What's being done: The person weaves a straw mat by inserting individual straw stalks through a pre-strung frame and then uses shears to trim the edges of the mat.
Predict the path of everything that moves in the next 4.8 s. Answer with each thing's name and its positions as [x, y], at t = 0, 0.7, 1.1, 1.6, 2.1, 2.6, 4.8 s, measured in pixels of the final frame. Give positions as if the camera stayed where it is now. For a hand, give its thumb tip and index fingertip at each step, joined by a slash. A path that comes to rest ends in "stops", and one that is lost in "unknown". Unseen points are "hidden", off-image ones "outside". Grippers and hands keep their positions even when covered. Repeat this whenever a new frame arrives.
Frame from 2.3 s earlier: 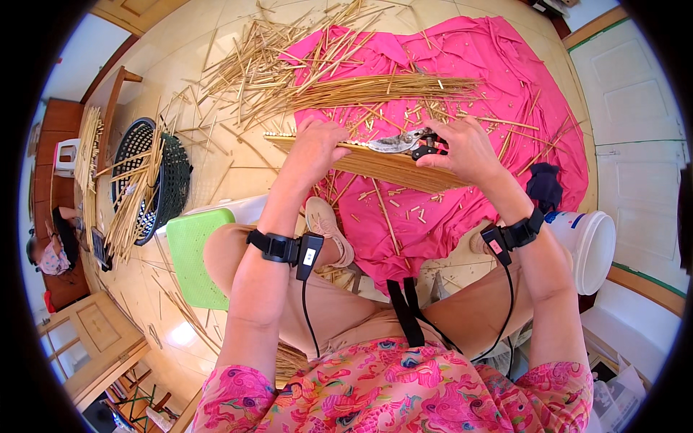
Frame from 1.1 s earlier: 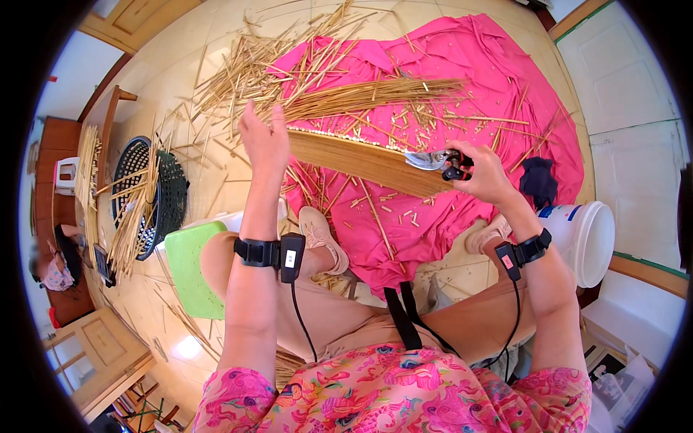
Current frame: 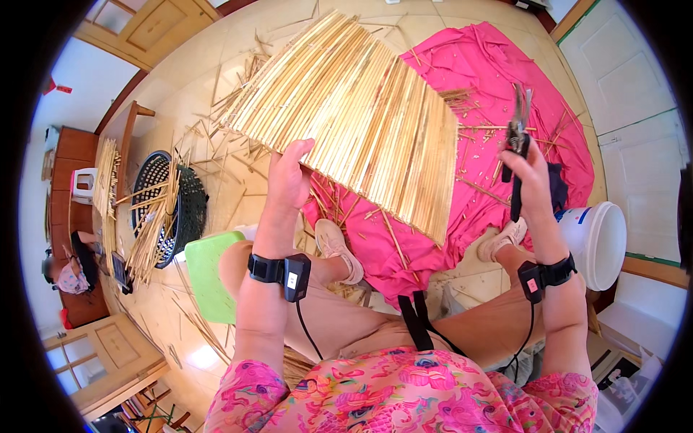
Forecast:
woven straw mat: [352, 119] [391, 109] [393, 106] [418, 120] [455, 167] [399, 232] [123, 254]
black-handled pruning shears: [518, 143] [530, 145] [525, 148] [536, 155] [536, 204] [518, 240] [233, 299]
left hand: [307, 141]/[307, 121] [274, 134]/[289, 113] [264, 133]/[282, 115] [275, 128]/[297, 117] [412, 246]/[444, 215] [304, 193]/[313, 172] [141, 336]/[137, 319]
right hand: [504, 153]/[505, 136] [523, 136]/[505, 133] [507, 144]/[483, 137] [521, 139]/[496, 130] [520, 171]/[509, 162] [523, 209]/[509, 207] [183, 283]/[171, 265]

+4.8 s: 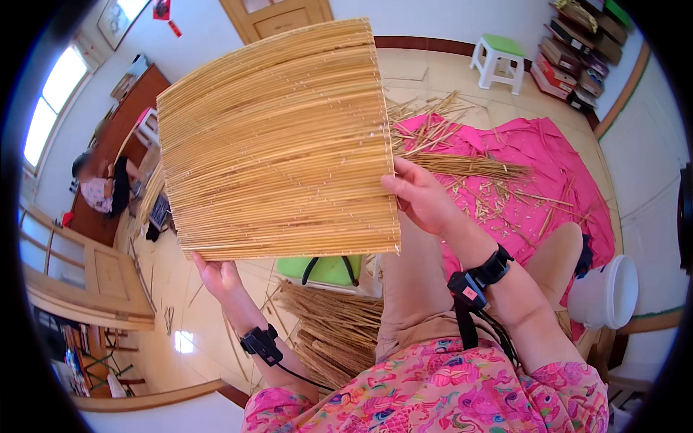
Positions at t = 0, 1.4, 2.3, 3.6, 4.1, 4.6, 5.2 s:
woven straw mat: [276, 146] [447, 121] [471, 159] [426, 148] [361, 123] [302, 65] [105, 290]
left hand: [190, 252]/[195, 235] [350, 113]/[358, 111] [455, 128]/[453, 121] [453, 127]/[454, 109] [377, 44]/[363, 20] outside [122, 367]/[119, 376]
right hand: [386, 169]/[365, 161] [521, 166]/[516, 142] [514, 140]/[524, 115] [483, 152]/[469, 141] [434, 61]/[407, 55] outside [254, 46]/[237, 58]

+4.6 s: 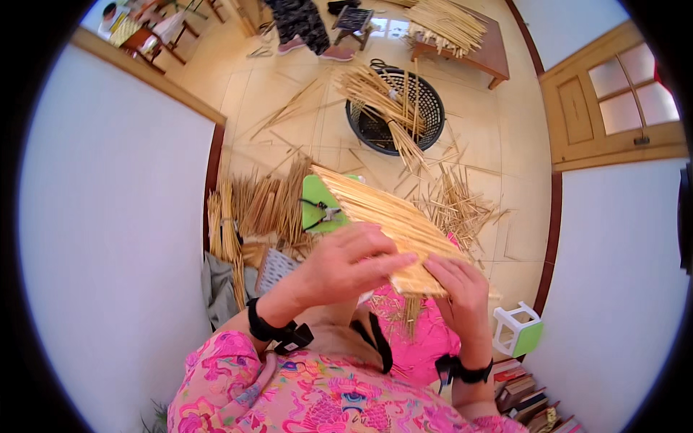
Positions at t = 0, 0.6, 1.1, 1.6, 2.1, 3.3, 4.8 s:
woven straw mat: [395, 227] [222, 167] [257, 174] [286, 194] [290, 199] [260, 177] [260, 177]
left hand: [383, 274]/[409, 260] [205, 210]/[199, 205] [240, 201]/[233, 201] [302, 241]/[296, 239] [308, 245]/[304, 246] [104, 50]/[96, 49] [144, 31]/[150, 6]
right hand: [432, 288]/[427, 261] [422, 183]/[418, 163] [487, 186]/[485, 182] [494, 184]/[491, 184] [503, 162]/[501, 164] [410, 47]/[413, 52] [125, 127]/[121, 135]

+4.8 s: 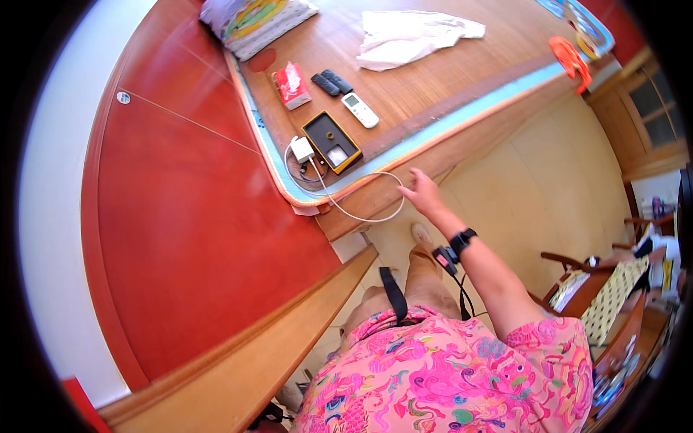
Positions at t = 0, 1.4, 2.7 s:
left hand: [220, 355]/[193, 375] outside [226, 403]/[221, 398]
right hand: [400, 188]/[411, 171] [357, 403]/[348, 397] [213, 411]/[212, 404]

